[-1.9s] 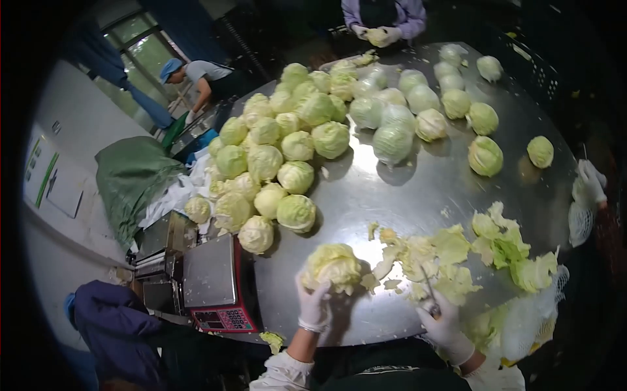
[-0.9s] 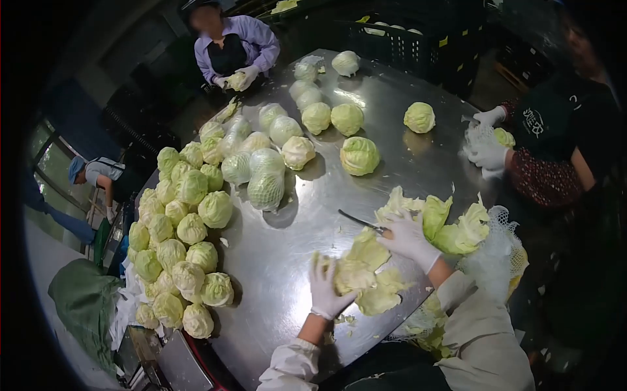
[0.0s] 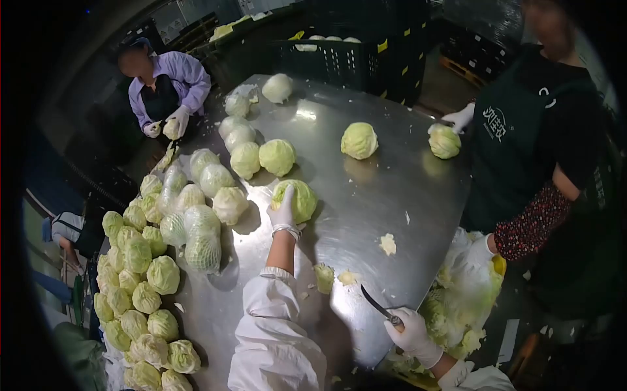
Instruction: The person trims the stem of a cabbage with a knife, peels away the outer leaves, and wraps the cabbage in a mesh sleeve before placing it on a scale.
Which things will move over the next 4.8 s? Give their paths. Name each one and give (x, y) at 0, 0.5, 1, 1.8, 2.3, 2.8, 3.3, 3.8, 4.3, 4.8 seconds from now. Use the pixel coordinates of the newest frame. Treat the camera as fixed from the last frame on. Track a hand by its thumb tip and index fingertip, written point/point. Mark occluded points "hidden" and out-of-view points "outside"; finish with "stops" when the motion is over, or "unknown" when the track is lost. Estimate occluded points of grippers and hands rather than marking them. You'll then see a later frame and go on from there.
curved knife: (380, 307) (343, 351) (319, 387) (306, 365) (305, 381) (286, 382) (269, 375) (282, 387) outside outside
green cabbage: (294, 200) (296, 373) (312, 385) (317, 382) outside (290, 385) (286, 379) outside outside outside
long cabbage leaf: hidden hidden hidden hidden hidden hidden hidden (305, 353) (320, 315) (320, 315)
left hand: (291, 189)/(277, 204) outside/(277, 356) outside/(290, 382) (321, 380)/(295, 377) outside/(266, 380) (296, 390)/(266, 376) (290, 381)/(261, 372) outside outside outside
right hand: (386, 323)/(388, 313) (352, 370)/(346, 354) outside/(346, 390) (349, 379)/(347, 373) (330, 390)/(324, 375) (315, 389)/(298, 370) (294, 377)/(284, 364) (319, 337)/(323, 334) outside outside

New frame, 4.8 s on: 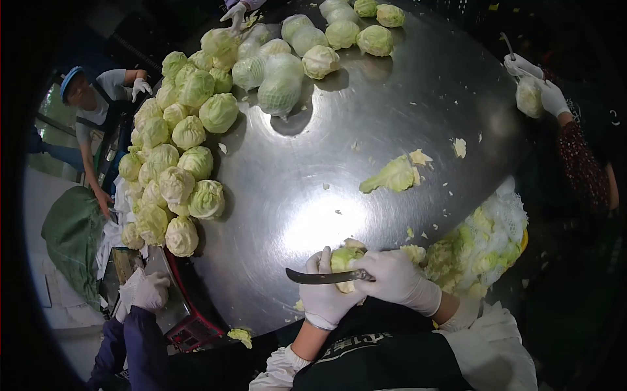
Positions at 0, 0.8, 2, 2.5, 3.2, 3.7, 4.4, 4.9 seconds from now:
curved knife: (328, 278) (305, 263) (350, 235) (335, 216) (409, 169) (425, 187) (392, 261) (320, 168)
green cabbage: (348, 267) (309, 279) (146, 239) (145, 194) (158, 159) stops
bagged pair of netted cabbages: (280, 85) (280, 85) (280, 85) (280, 85) (282, 82) (321, 157) (343, 216) (339, 222)
long cabbage leaf: (392, 176) (392, 176) (392, 176) (392, 176) (419, 190) (422, 182) (435, 209) (435, 209)
left hand: (368, 283)/(329, 249) (312, 288)/(297, 265) (130, 258)/(146, 236) (154, 194)/(129, 195) (285, 84)/(253, 85) (316, 192)/(287, 159) (334, 254)/(300, 213) (346, 230)/(309, 206)
right hand: (356, 279)/(357, 266) (320, 286)/(321, 258) (365, 253)/(364, 234) (355, 247)/(359, 233) (419, 201)/(423, 187) (423, 195)/(428, 183) (406, 283)/(409, 277) (339, 205)/(347, 177)

